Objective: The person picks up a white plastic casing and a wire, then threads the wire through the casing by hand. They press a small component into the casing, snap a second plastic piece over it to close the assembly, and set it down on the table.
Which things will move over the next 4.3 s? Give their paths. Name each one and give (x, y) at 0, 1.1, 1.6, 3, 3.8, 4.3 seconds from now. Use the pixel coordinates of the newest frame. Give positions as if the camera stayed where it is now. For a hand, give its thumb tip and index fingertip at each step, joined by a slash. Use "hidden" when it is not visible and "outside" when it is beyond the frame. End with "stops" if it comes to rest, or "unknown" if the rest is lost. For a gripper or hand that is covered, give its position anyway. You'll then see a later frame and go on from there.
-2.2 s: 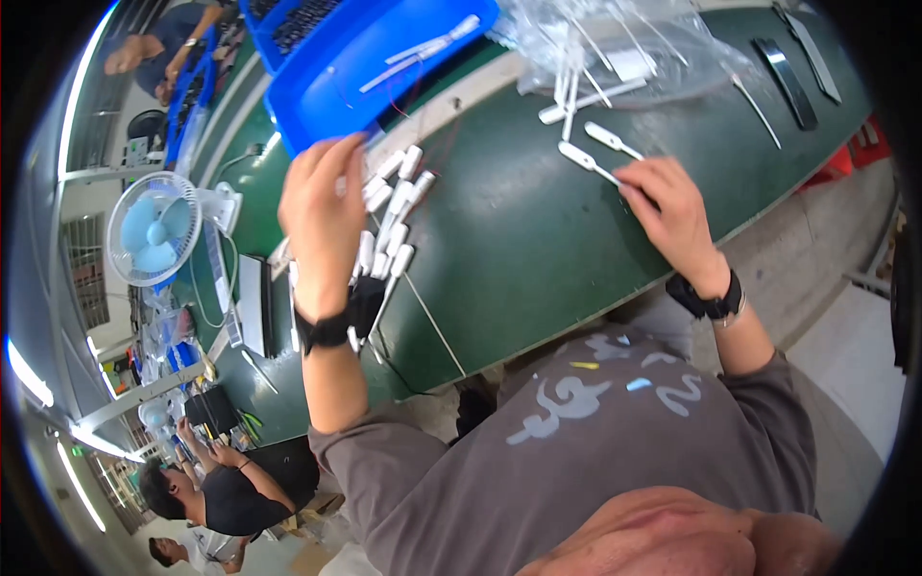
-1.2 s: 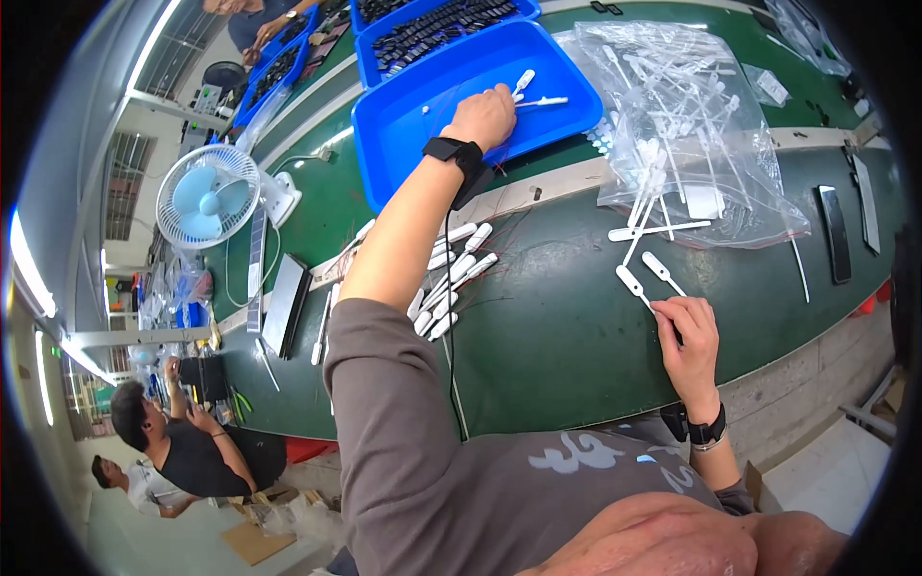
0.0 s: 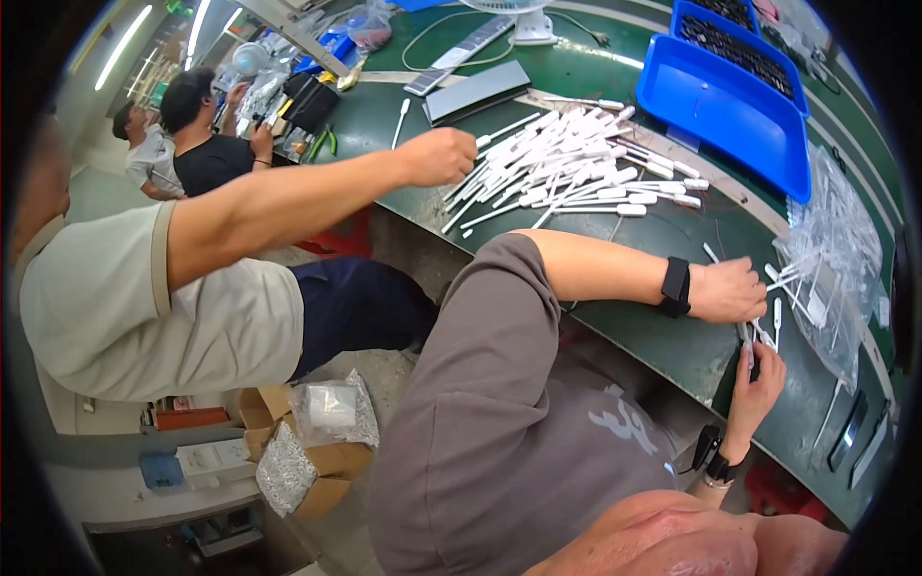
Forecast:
white plastic casing with long stem: (746, 334) (756, 303) (747, 346) (733, 367) (750, 327) (753, 328)
thin red wire: hidden hidden (745, 332) (755, 347) (770, 347) (779, 346)
left hand: (748, 314)/(747, 302) (749, 326)/(744, 341) (737, 340)/(728, 365) (713, 358)/(708, 364) (728, 325)/(734, 327) (728, 328)/(734, 326)
right hand: (755, 353)/(762, 344) (744, 347)/(738, 333) (776, 358)/(763, 337) (773, 365)/(778, 361) (768, 381)/(768, 373) (769, 369)/(765, 356)

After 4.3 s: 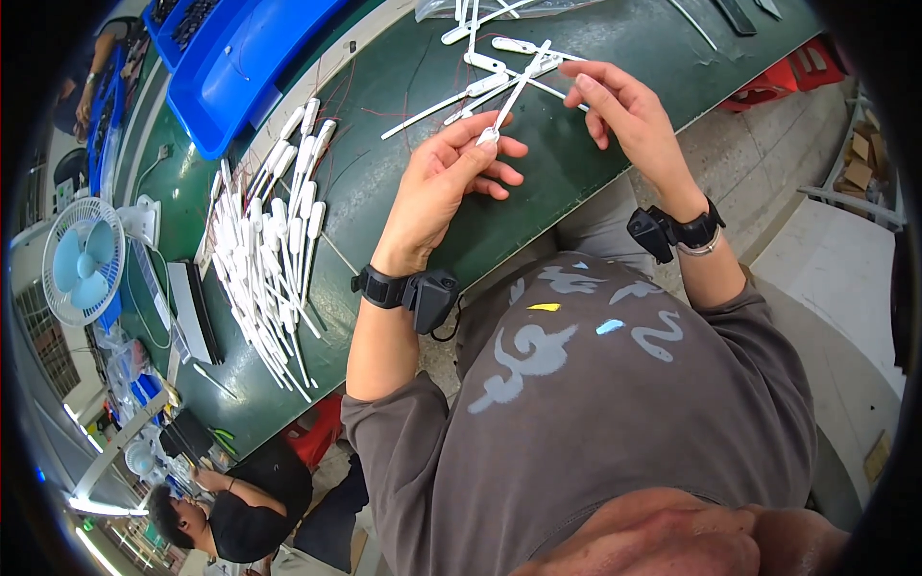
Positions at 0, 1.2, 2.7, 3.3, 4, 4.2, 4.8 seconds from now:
white plastic casing with long stem: (514, 96) (486, 77) (520, 126) (518, 129) (556, 166) (549, 165) (560, 140)
thin red wire: (555, 69) (528, 127) (540, 110) (542, 115) hidden hidden hidden
left hand: (495, 142)/(503, 118) (471, 125)/(479, 104) (502, 140)/(509, 154) (496, 145)/(497, 154) (528, 177)/(521, 173) (528, 179)/(521, 175) (529, 143)/(532, 126)
right hand: (582, 89)/(563, 85) (575, 137)/(568, 131) (595, 88)/(600, 82) (592, 94)/(585, 96) (550, 118)/(554, 105) (556, 116)/(562, 104) (573, 122)/(569, 111)

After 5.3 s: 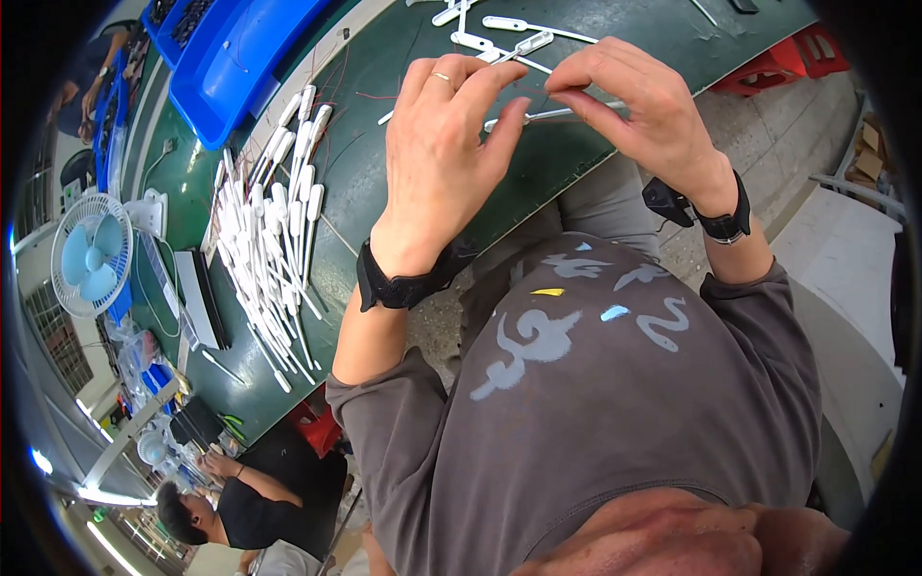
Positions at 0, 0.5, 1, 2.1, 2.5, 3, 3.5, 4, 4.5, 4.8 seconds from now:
white plastic casing with long stem: (545, 115) (545, 115) (535, 120) (568, 65) (564, 103) (562, 112) (568, 96) (554, 108) (557, 122) (563, 111)
thin red wire: hidden hidden hidden hidden (580, 103) (559, 141) (599, 142) (614, 148) (610, 177) (571, 180)
left hand: (513, 105)/(516, 84) (533, 116)/(544, 99) (520, 113)/(533, 93) (558, 71)/(565, 56) (524, 107)/(515, 96) (536, 91)/(550, 72) (559, 123)/(551, 111) (569, 193)/(570, 183) (562, 203)/(577, 184) (527, 155)/(533, 133)
right hand: (571, 95)/(561, 84) (570, 78)/(554, 51) (548, 116)/(542, 101) (579, 84)/(571, 54) (618, 123)/(616, 118) (565, 175)/(567, 164) (619, 94)/(610, 85) (644, 107)/(623, 100) (582, 101)/(569, 89) (591, 155)/(589, 128)

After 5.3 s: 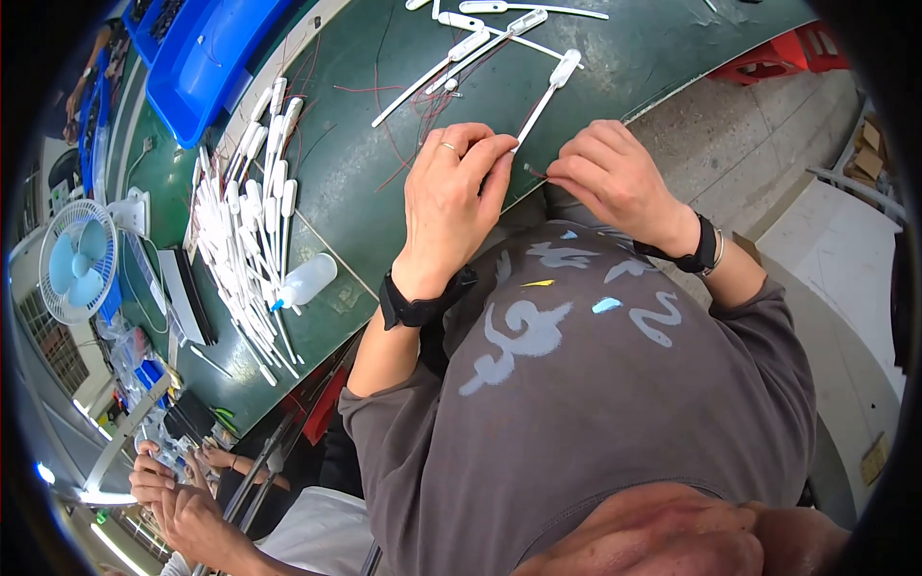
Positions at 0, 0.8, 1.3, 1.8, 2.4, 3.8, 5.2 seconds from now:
white plastic casing with long stem: (543, 104) (531, 117) (532, 119) (530, 118) (513, 110) (490, 98) (484, 115)
thin red wire: (539, 174) (569, 143) (561, 134) (555, 193) (545, 180) (512, 188) (515, 193)
left hand: (499, 158)/(506, 143) (515, 140)/(510, 126) (502, 135)/(506, 126) (509, 118)/(519, 102) (470, 75)/(459, 46) (501, 95)/(513, 103) (512, 113)/(512, 114)
right hand: (559, 182)/(561, 169) (586, 128)/(585, 120) (576, 122)/(577, 116) (603, 154)/(598, 144) (553, 99)/(551, 91) (549, 78)/(544, 63) (545, 90)/(542, 88)

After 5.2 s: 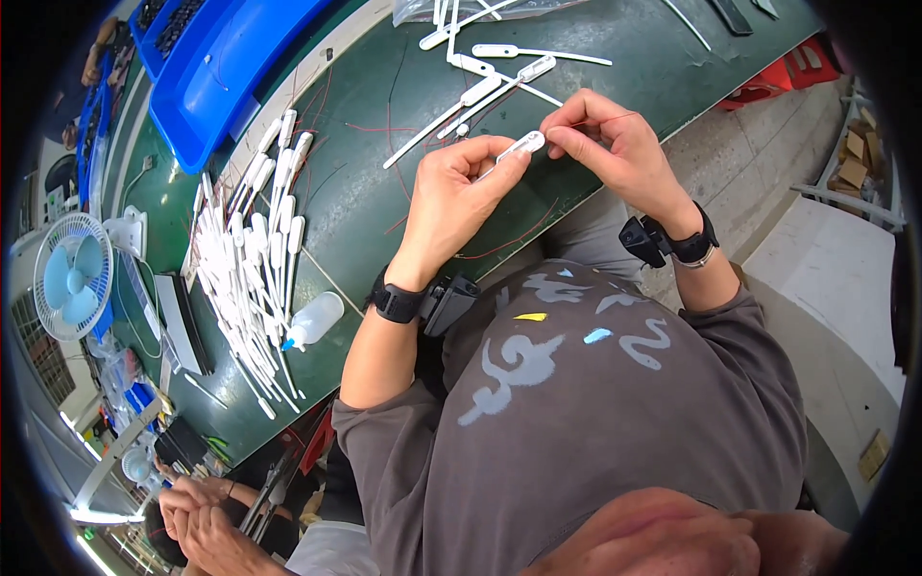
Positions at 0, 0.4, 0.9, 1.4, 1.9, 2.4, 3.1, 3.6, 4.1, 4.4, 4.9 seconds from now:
white plastic casing with long stem: (498, 163) (483, 149) (472, 168) (472, 168) (469, 159) (475, 153) (478, 155) (470, 157) (456, 168) (456, 174) (452, 176)
thin red wire: (521, 236) (538, 223) (506, 230) (492, 219) (481, 166) (484, 161) (501, 165) (482, 161) (472, 174) stops
left hand: (521, 159)/(520, 159) (506, 145)/(496, 141) (444, 181)/(437, 164) (454, 220)/(453, 212) (430, 198)/(424, 191) (426, 188)/(424, 183) (434, 202)/(427, 196) (431, 205)/(425, 203) (431, 208)/(425, 206) stops
right hand: (553, 137)/(549, 135) (587, 143)/(588, 125) (530, 247)/(517, 235) (509, 222)/(498, 209) (543, 146)/(539, 136) (540, 143)/(539, 135) (544, 146)/(534, 129) (543, 131)/(530, 118) (529, 150)/(511, 140) (513, 158)/(499, 150) (520, 161)/(498, 153)

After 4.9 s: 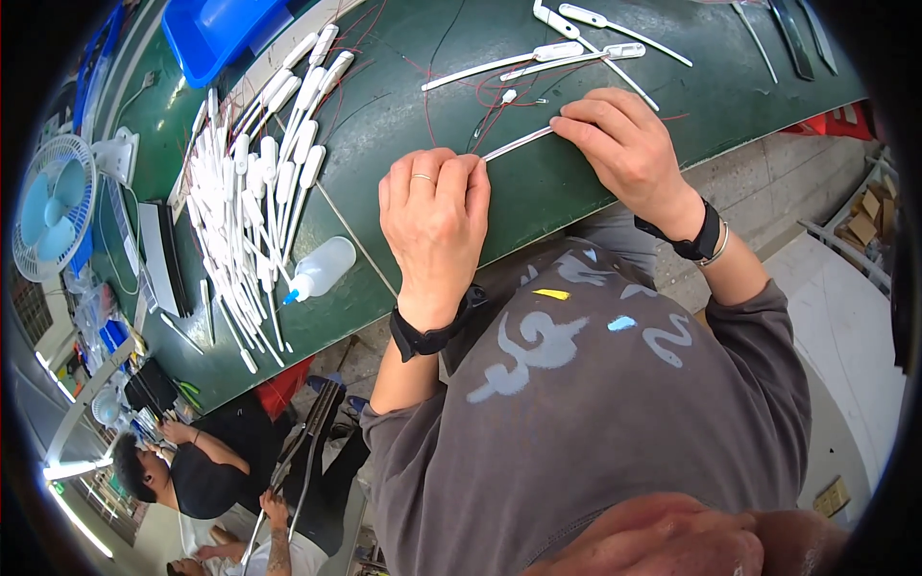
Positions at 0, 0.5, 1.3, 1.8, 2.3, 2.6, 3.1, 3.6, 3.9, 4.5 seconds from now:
white plastic casing with long stem: (536, 135) (533, 142) (533, 147) (538, 152) (543, 146) (544, 148) (544, 141) (506, 153) (510, 160) (528, 157)
left hand: (474, 168)/(468, 164) (474, 175)/(470, 169) (477, 190)/(478, 174) (476, 174)/(473, 170) (487, 191)/(493, 163) (485, 190)/(491, 159) (485, 188)/(489, 160) (513, 190)/(500, 160) (518, 181)/(504, 149) (533, 187)/(524, 133)
right hand: (581, 135)/(563, 121) (591, 144)/(566, 125) (592, 141)/(549, 126) (588, 145)/(539, 128) (584, 146)/(540, 129) (582, 158)/(533, 136) (583, 163)/(518, 147) (598, 149)/(529, 136) (592, 142)/(534, 133) (591, 140)/(548, 127)

